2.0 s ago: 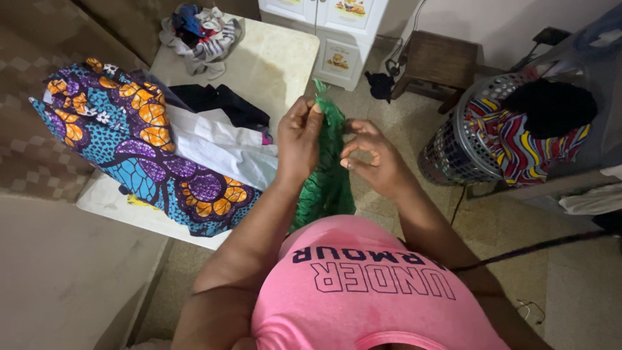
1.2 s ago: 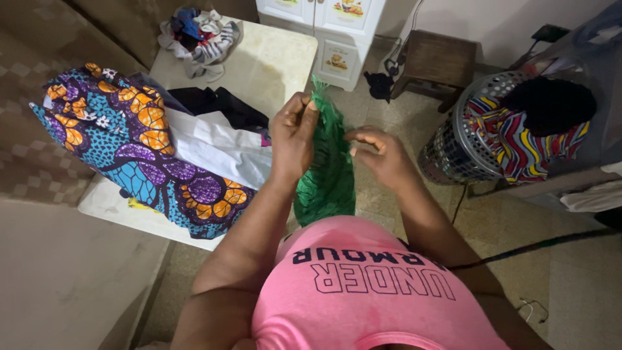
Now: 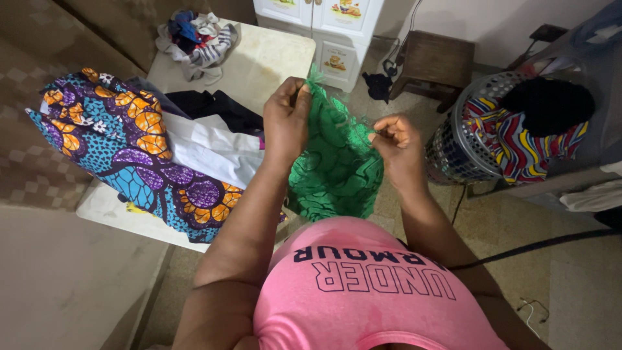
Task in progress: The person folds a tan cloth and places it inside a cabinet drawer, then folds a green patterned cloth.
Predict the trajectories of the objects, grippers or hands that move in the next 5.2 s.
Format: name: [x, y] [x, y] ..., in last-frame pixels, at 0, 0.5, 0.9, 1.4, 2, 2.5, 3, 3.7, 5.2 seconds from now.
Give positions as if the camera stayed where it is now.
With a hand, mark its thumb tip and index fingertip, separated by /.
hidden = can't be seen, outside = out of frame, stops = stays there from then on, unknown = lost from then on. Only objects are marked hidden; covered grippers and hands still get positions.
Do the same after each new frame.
green patterned lace cloth: [334, 160] [333, 157] [330, 155] [332, 155] [339, 179] [344, 177] [357, 171] [384, 161] [390, 151]
left hand: [308, 87]/[311, 94] [317, 81]/[322, 88] [304, 72]/[304, 73] [302, 73]/[304, 77] [360, 116]/[358, 113] [362, 126]/[358, 122] [363, 147]/[360, 138] [368, 166]/[364, 157] [346, 139]/[349, 142]
right hand: [369, 137]/[377, 130] [369, 141]/[373, 120] [376, 136]/[378, 133] [377, 135]/[378, 130] [354, 139]/[365, 122] [369, 127]/[368, 128] [408, 115]/[406, 109] [438, 98]/[438, 96] [475, 89]/[478, 85]

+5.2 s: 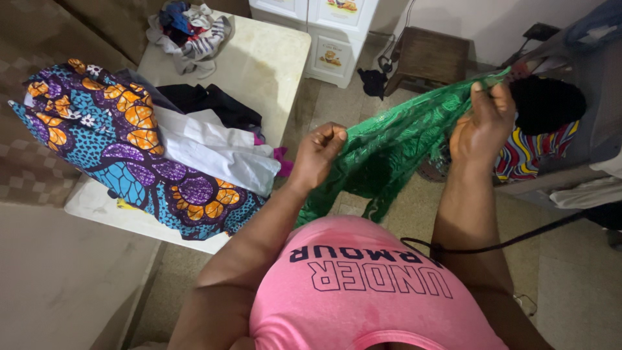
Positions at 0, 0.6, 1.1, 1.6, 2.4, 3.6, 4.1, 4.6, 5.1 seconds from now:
green patterned lace cloth: [389, 148] [386, 151] [396, 142] [395, 138] [392, 147] [391, 147] [396, 151] [382, 171] [372, 162]
left hand: [345, 135]/[347, 139] [351, 152]/[354, 143] [356, 157]/[355, 150] [336, 129]/[334, 129] [331, 128]/[327, 124] [334, 128]/[335, 130] [355, 138]/[356, 135] [374, 142]/[374, 135] [372, 145]/[369, 136]
right hand: [475, 86]/[478, 82] [452, 89]/[455, 84] [472, 89]/[473, 83] [487, 88]/[490, 79] [481, 90]/[480, 84] [476, 95]/[478, 91] [476, 99]/[478, 91] [408, 124]/[411, 100] [385, 137]/[386, 132]

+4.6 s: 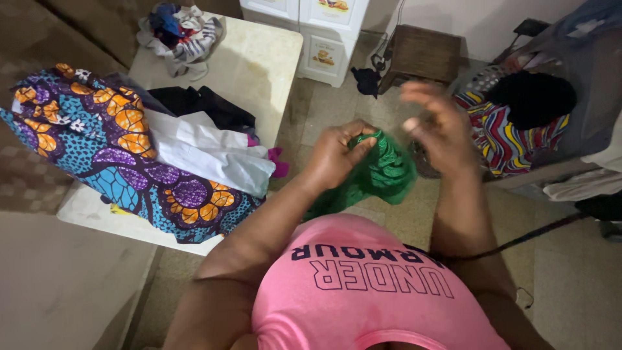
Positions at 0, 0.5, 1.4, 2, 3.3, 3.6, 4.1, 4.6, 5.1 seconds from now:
green patterned lace cloth: [381, 170] [371, 161] [391, 144] stops
left hand: [373, 142]/[373, 135] [371, 144]/[368, 136] [359, 159]/[359, 145] [365, 175]/[361, 160] [331, 146]/[327, 144] [326, 138]/[322, 141] [333, 141]/[331, 132] [332, 146]/[333, 139] [327, 154]/[332, 133]
right hand: [407, 124]/[410, 100] [383, 137]/[384, 131] [444, 99]/[445, 97] [446, 95]/[450, 95] [479, 93]/[486, 91] [484, 94]/[490, 88] [486, 96]/[491, 97] stops

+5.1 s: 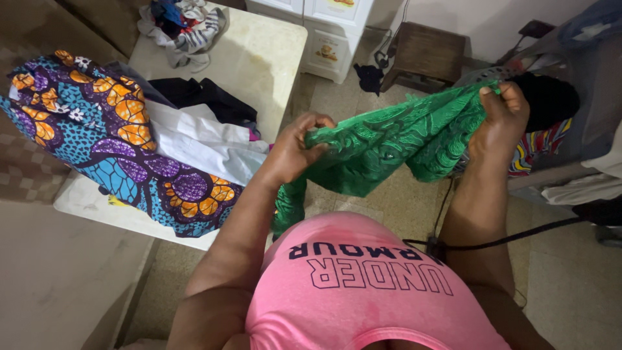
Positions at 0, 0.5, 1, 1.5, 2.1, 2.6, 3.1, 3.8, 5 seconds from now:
green patterned lace cloth: [386, 139] [385, 138] [385, 138] [383, 135] [383, 135] [379, 140] [354, 175] [354, 165] [383, 151]
left hand: [325, 150]/[329, 129] [324, 141]/[321, 133] [325, 147]/[318, 135] [321, 132]/[311, 129] [321, 131]/[317, 129] [332, 130]/[334, 131] [363, 150]/[365, 149] [351, 158]/[347, 143] [350, 165]/[350, 147]
right hand: [483, 91]/[488, 90] [481, 91]/[488, 86] [482, 88]/[487, 84] [481, 92]/[488, 91] [482, 93]/[488, 96] [455, 107]/[462, 108] [386, 135]/[379, 116] [390, 124]/[388, 119] [448, 90]/[447, 89]

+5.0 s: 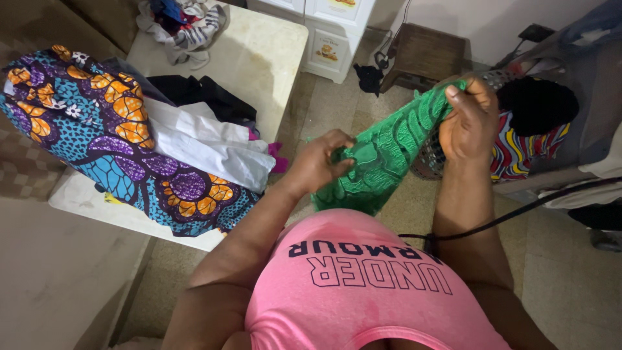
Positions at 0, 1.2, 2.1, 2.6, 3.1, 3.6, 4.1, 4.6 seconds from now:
green patterned lace cloth: [386, 151] [390, 144] [376, 152] [358, 174] [355, 160] [366, 150] [365, 144] [382, 152]
left hand: [352, 165]/[352, 147] [340, 142]/[330, 126] [350, 134]/[352, 133] [372, 144]/[374, 140] [344, 146]/[337, 135] [326, 140]/[322, 133] [316, 124]/[310, 124] [336, 151]/[339, 141]
right hand: [452, 91]/[452, 90] [461, 94]/[468, 94] [435, 113]/[441, 112] [374, 151]/[362, 134] [405, 118]/[404, 113] [434, 101]/[434, 93] [445, 100]/[444, 97] [450, 93]/[455, 91]

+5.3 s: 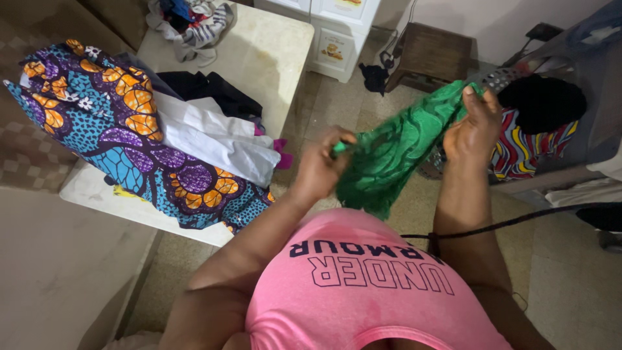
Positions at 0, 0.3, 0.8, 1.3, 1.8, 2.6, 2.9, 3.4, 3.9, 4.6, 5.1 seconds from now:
green patterned lace cloth: [391, 151] [377, 141] [370, 144] [373, 144] [360, 165] [370, 142] [378, 140] [392, 137] [392, 128] [404, 126] [405, 130]
left hand: [349, 156]/[352, 144] [329, 125]/[329, 121] [312, 105]/[316, 103] [346, 101]/[343, 104] [375, 123]/[371, 117] [350, 139]/[343, 137] [345, 133]/[342, 126] [347, 143]/[346, 136] [337, 130]/[334, 125] [357, 161]/[371, 144] [355, 161]/[376, 138]
right hand: [466, 91]/[473, 88] [461, 96]/[470, 94] [453, 103]/[458, 99] [424, 123]/[426, 118] [376, 136]/[375, 126] [411, 98]/[418, 92] [429, 88]/[437, 84] [450, 82]/[457, 78] [467, 74]/[478, 72] [462, 69]/[473, 71] [456, 72]/[468, 72]

